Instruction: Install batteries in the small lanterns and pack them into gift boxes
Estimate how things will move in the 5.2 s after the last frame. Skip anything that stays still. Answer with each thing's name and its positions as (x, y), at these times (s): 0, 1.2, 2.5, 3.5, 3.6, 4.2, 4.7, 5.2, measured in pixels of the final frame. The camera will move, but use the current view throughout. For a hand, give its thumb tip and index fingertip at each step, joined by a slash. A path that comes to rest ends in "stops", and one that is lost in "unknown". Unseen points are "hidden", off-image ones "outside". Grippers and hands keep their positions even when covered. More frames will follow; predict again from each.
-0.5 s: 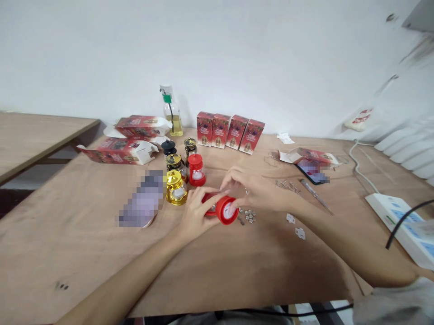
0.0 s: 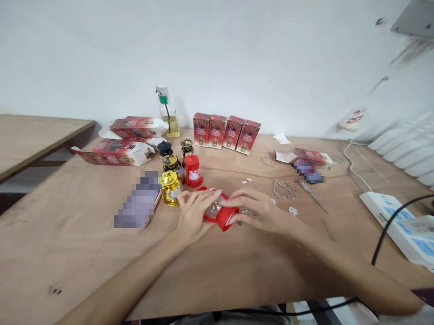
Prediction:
red mini lantern: (217, 209) (215, 204) (211, 203) (216, 204) (215, 204) (215, 204) (216, 204) (219, 209)
white battery cover: (231, 219) hidden (217, 206) (225, 208) (225, 208) (228, 210) (230, 210) hidden
small white plastic tab: (249, 180) (249, 180) (225, 201) (226, 208) (224, 210) (227, 210) (229, 210) (234, 215)
left hand: (223, 213)/(222, 193) (217, 206)/(219, 188) (222, 210)/(211, 190) (221, 209)/(214, 191) (221, 209)/(214, 191) (221, 209)/(215, 190) (220, 209)/(216, 190) (227, 216)/(222, 195)
right hand: (232, 217)/(223, 207) (247, 183)/(253, 181) (244, 217)/(228, 216) (245, 218)/(231, 213) (242, 221)/(230, 216) (248, 230)/(239, 232) (244, 227)/(235, 228) (239, 218)/(238, 216)

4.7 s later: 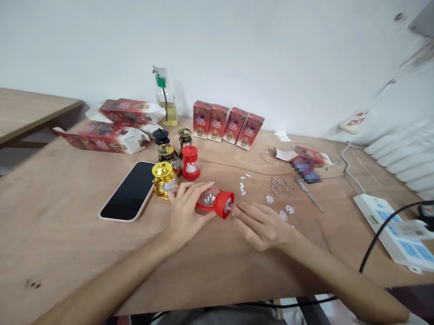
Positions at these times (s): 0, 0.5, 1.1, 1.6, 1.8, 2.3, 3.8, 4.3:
left hand: (217, 204)/(214, 185) (224, 212)/(220, 190) (223, 211)/(219, 191) (225, 213)/(219, 192) (223, 211)/(218, 191) (222, 210)/(216, 189) (219, 208)/(213, 187) (219, 207)/(213, 188)
right hand: (243, 226)/(233, 226) (238, 216)/(237, 214) (234, 218)/(235, 213) (234, 217)/(236, 216) (232, 214)/(236, 214) (267, 190)/(276, 191) (281, 169)/(279, 173) (280, 164)/(279, 169)

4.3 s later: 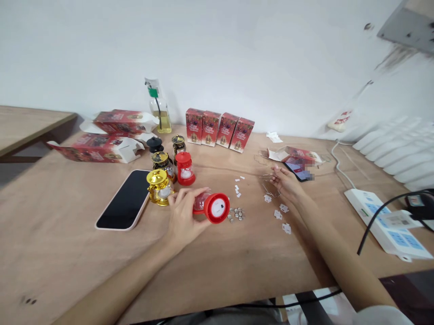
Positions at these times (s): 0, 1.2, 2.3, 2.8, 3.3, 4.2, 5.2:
red mini lantern: (210, 206) (198, 195) (205, 193) (205, 194) (205, 193) (208, 196) (209, 198)
white battery cover: (218, 209) (191, 194) (190, 195) (189, 196) (190, 195) hidden hidden
bent wire handle: (268, 179) (211, 244) (236, 241) (233, 254) (237, 258) (234, 199) (232, 199)
left hand: (215, 211)/(207, 191) (210, 196)/(203, 188) (209, 194)/(196, 191) (208, 194)/(196, 191) (209, 194)/(197, 191) (206, 191)/(203, 191) (207, 192)/(203, 194)
right hand: (272, 165)/(272, 170) (223, 266)/(223, 267) (238, 264)/(245, 250) (242, 239)/(243, 250) (250, 255)/(238, 254) (228, 206)/(233, 188) (228, 212)/(233, 192)

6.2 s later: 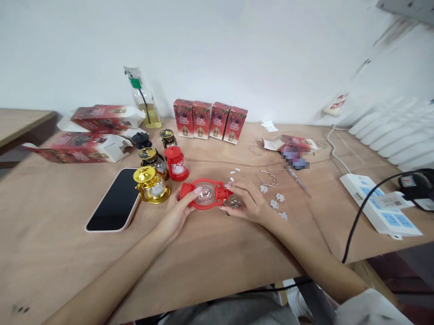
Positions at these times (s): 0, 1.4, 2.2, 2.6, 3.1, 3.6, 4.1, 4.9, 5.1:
left hand: (201, 188)/(201, 187) (201, 189)/(201, 190) (206, 193)/(199, 192) (204, 195)/(197, 191) (202, 200)/(196, 190) (202, 194)/(198, 191) (203, 194)/(197, 191) (205, 196)/(198, 192) (204, 202)/(198, 194)
right hand: (223, 207)/(227, 186) (227, 206)/(225, 186) (228, 203)/(218, 186) (227, 204)/(226, 181) (225, 205)/(228, 176) (229, 203)/(231, 185) (228, 201)/(227, 183) (230, 200)/(225, 184) (232, 201)/(228, 186)

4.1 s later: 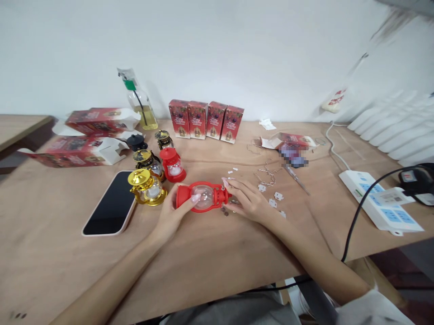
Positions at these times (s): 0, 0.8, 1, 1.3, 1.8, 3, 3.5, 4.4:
red mini lantern: (201, 197) (203, 197) (204, 200) (204, 194) (206, 192) (207, 182) stops
bent wire handle: (225, 194) (225, 194) (229, 195) (229, 190) (207, 195) (209, 181) hidden hidden
red cardboard gift box: (74, 152) (74, 152) (74, 152) (74, 152) (74, 152) (65, 149) (160, 88) (186, 87)
left hand: (198, 196)/(193, 192) (201, 197)/(194, 194) (200, 204)/(194, 195) (202, 200)/(194, 189) (207, 201)/(205, 191) (106, 154)/(96, 160) (136, 125)/(156, 132) (190, 111)/(188, 108)
right hand: (225, 202)/(222, 184) (227, 200)/(221, 184) (229, 202)/(224, 186) (230, 195)/(228, 181) (218, 214)/(202, 213) (208, 236)/(197, 234) (206, 137)/(215, 83) (212, 106)/(218, 113)

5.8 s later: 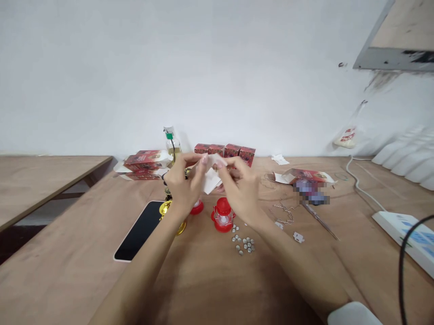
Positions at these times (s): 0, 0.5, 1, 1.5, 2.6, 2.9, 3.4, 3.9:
red mini lantern: (223, 215) (223, 215) (223, 215) (223, 215) (223, 215) (223, 215) (271, 168) (223, 197)
red cardboard gift box: (210, 174) (216, 169) (214, 173) (216, 177) (189, 176) (177, 190) (207, 209) (212, 216)
left hand: (207, 159)/(202, 157) (228, 183)/(213, 157) (224, 179)/(219, 162) (227, 186)/(218, 165) (205, 187)/(171, 133) (190, 197)/(142, 154) (217, 218)/(194, 195) (221, 225)/(198, 208)
right hand: (219, 164)/(216, 166) (237, 151)/(237, 166) (229, 162)/(221, 151) (224, 168)/(224, 161) (202, 228)/(183, 227) (218, 229)/(215, 199) (276, 167)/(275, 137) (220, 209)/(217, 179)

